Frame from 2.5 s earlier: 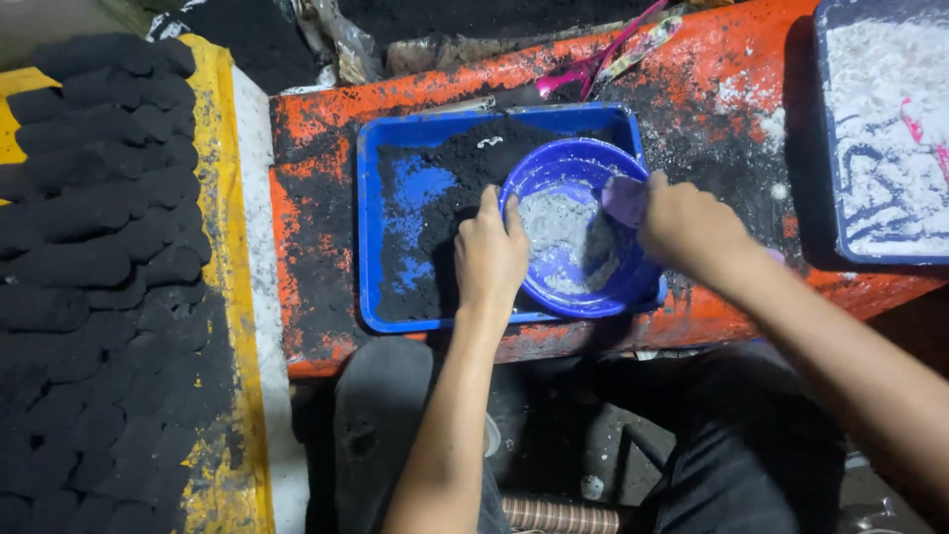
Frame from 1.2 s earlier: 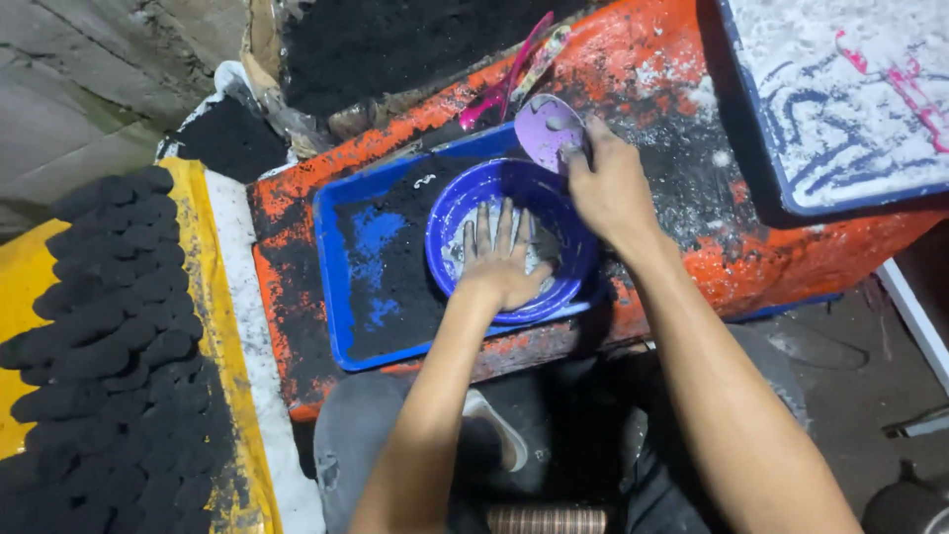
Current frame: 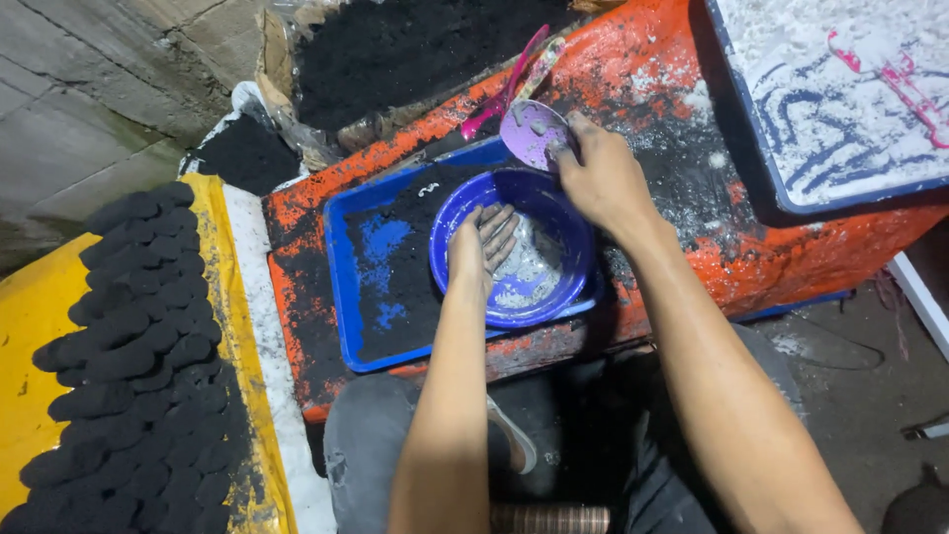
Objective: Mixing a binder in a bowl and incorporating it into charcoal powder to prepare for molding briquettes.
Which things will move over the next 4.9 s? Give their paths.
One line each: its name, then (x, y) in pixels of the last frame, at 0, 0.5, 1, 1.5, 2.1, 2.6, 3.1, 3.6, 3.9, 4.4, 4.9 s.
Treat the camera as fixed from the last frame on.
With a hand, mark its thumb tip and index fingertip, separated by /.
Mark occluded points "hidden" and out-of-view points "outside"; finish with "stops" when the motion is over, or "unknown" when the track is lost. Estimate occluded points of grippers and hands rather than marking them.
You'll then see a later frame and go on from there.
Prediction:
lavender plastic rice paddle: (546, 147) (538, 146) (526, 151) (527, 159) (529, 161) (532, 157) stops
left hand: (478, 206)/(500, 207) (495, 202)/(506, 208) (519, 243)/(499, 204) (538, 264)/(508, 220) (538, 264)/(509, 220) (540, 263)/(511, 217) (490, 176)/(499, 202) (496, 204)/(522, 237) (505, 203)/(521, 237) (502, 199)/(528, 217) (498, 194)/(531, 216)
right hand: (565, 151)/(568, 121) (556, 152)/(557, 123) (542, 155)/(544, 122) (547, 164)/(548, 132) (548, 164)/(548, 131) (553, 163)/(552, 126) (544, 146)/(544, 145) (544, 141)/(549, 148) (545, 150)/(553, 118) stops

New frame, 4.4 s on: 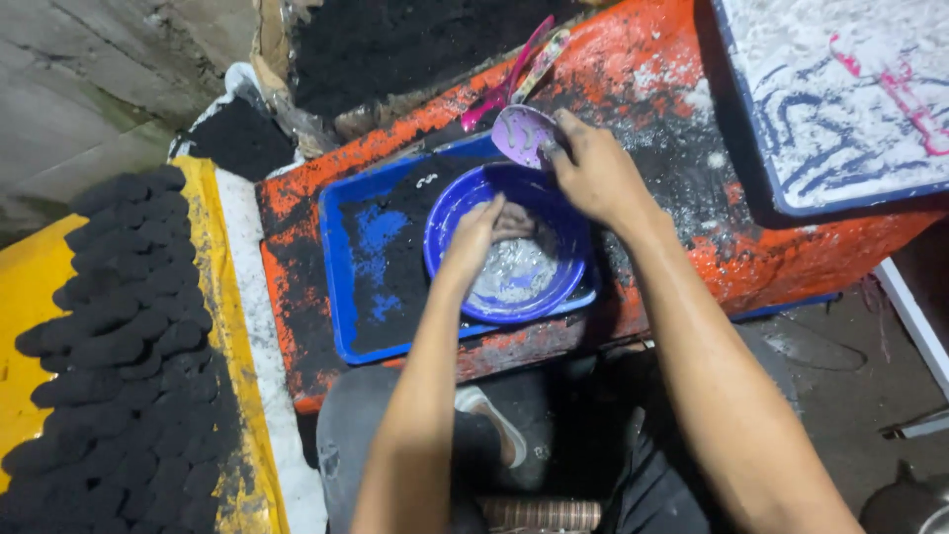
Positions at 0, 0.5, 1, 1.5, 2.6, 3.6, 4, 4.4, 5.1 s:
lavender plastic rice paddle: (537, 147) (532, 148) (530, 152) (526, 153) (397, 203) (364, 206) (339, 205) (329, 211) (321, 224)
left hand: (500, 197)/(525, 215) (496, 192)/(528, 214) (504, 195)/(527, 214) (507, 188)/(519, 198) (419, 228)/(413, 211) (392, 229)/(397, 214) (370, 220)/(369, 204) (359, 226)/(361, 211) (330, 247)/(342, 246)
right hand: (556, 152)/(553, 115) (551, 153)/(549, 116) (553, 157)/(548, 122) (548, 159)/(544, 124) (480, 287)/(469, 229) (479, 235)/(509, 235) (468, 274)/(463, 217) (470, 272)/(461, 215) (471, 214)/(464, 207)

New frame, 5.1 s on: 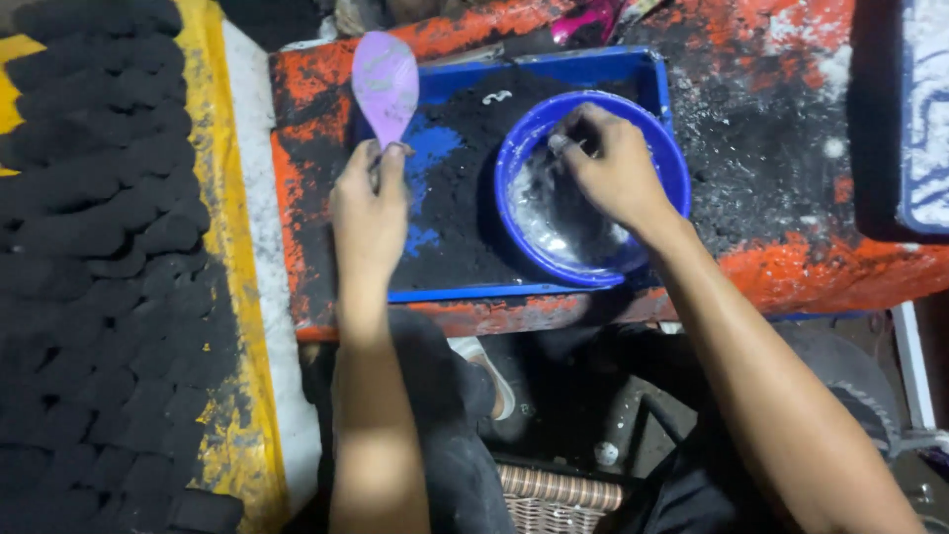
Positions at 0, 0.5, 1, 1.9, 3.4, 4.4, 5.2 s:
lavender plastic rice paddle: (389, 119) (361, 108) (382, 102) (391, 100) (413, 101) (407, 100) (430, 107)
left hand: (396, 152)/(407, 154) (377, 141)/(393, 147) (389, 134)/(404, 142) (400, 133)/(419, 137) (421, 135)/(436, 141) (414, 136)/(433, 139) (438, 147)/(452, 145)
right hand: (563, 148)/(556, 137) (465, 202)/(450, 200) (459, 199)/(455, 210) (611, 158)/(605, 138) (562, 257)/(557, 211) (589, 224)/(580, 169) (582, 216)/(595, 155)

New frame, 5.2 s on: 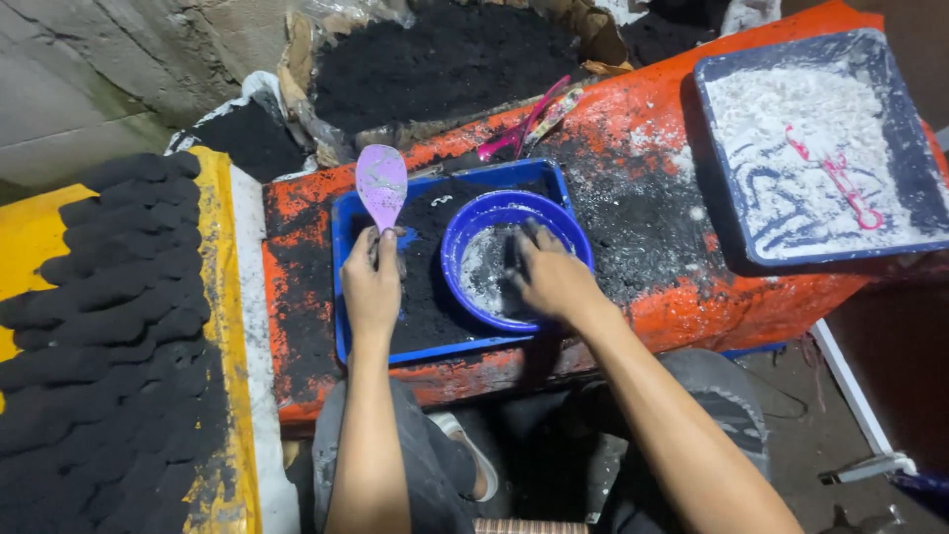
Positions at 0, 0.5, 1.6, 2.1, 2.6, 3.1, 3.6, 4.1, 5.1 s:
lavender plastic rice paddle: (384, 209) (392, 207) (571, 187) (605, 161) (597, 169) (584, 167) (571, 160) (569, 162) (563, 166)
left hand: (391, 235)/(403, 234) (398, 233)/(405, 233) (532, 267)/(525, 241) (537, 284)/(521, 251) (534, 281)/(519, 255) (539, 272)/(504, 230) (536, 278)/(511, 233) (532, 278)/(520, 239) (527, 277)/(527, 248)
right hand: (510, 278)/(514, 234) (501, 292)/(491, 244) (558, 193)/(542, 191) (598, 173)/(591, 165) (599, 181)/(590, 175) (583, 177)/(564, 186) (575, 167)/(559, 184) (569, 178)/(552, 192) (568, 180)/(555, 195)

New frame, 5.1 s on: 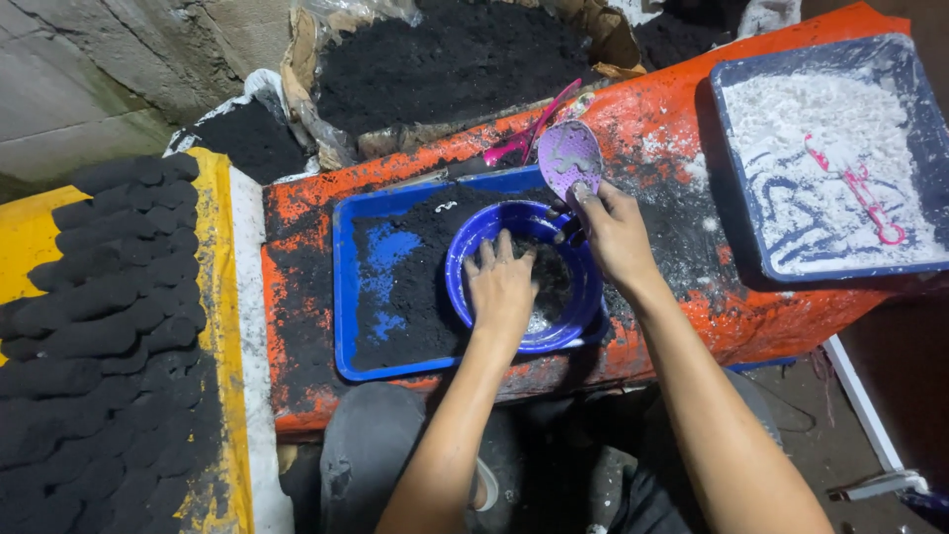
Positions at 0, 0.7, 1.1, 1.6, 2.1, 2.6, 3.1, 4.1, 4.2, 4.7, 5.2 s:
lavender plastic rice paddle: (574, 177) (563, 177) (561, 179) (548, 207) (554, 244) (557, 279) (572, 269) (543, 313) (541, 314) (531, 243) (529, 318)
left hand: (533, 287)/(533, 257) (539, 312)/(524, 278) (531, 317)/(515, 276) (505, 313)/(481, 257) (462, 279)/(442, 258) stops
right hand: (579, 191)/(565, 206) (569, 194)/(557, 203) (567, 193)/(553, 201) (555, 229)/(569, 199) (569, 260)/(576, 230) (559, 294)/(567, 284) (577, 282)/(589, 284) (552, 334)/(566, 331) (556, 341)/(567, 340) (544, 244)/(548, 237) (540, 335)/(547, 328)

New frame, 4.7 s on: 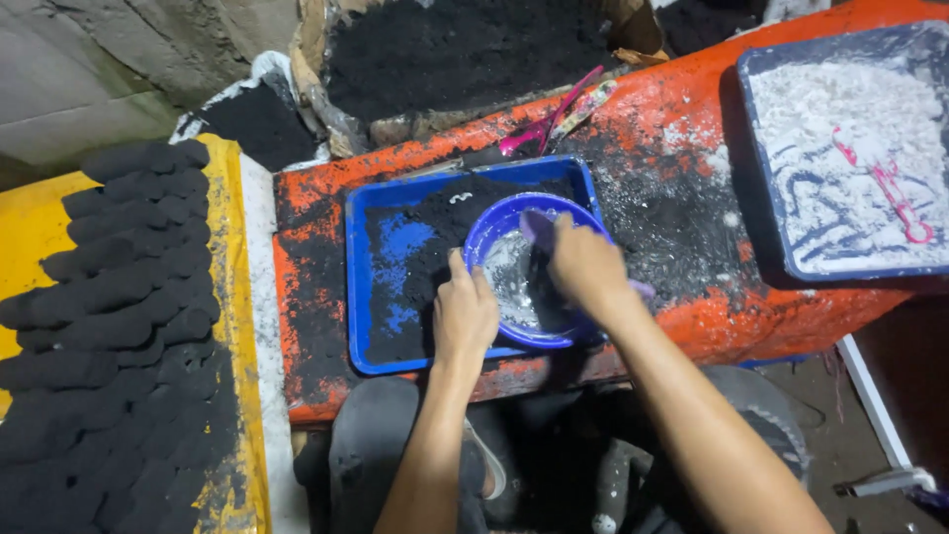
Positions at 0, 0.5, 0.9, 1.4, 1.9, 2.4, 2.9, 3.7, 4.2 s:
lavender plastic rice paddle: (547, 236) (545, 313) (557, 238) (558, 312) (570, 248) (550, 253) (540, 292) (524, 252) (562, 281)
right hand: (560, 237)/(564, 229) (556, 330)/(562, 323) (564, 258)/(580, 235) (552, 328)/(559, 327) (578, 258)/(591, 256) (547, 276)/(556, 270) (563, 289)/(563, 292) (539, 251)/(536, 245) (575, 275)/(583, 284)

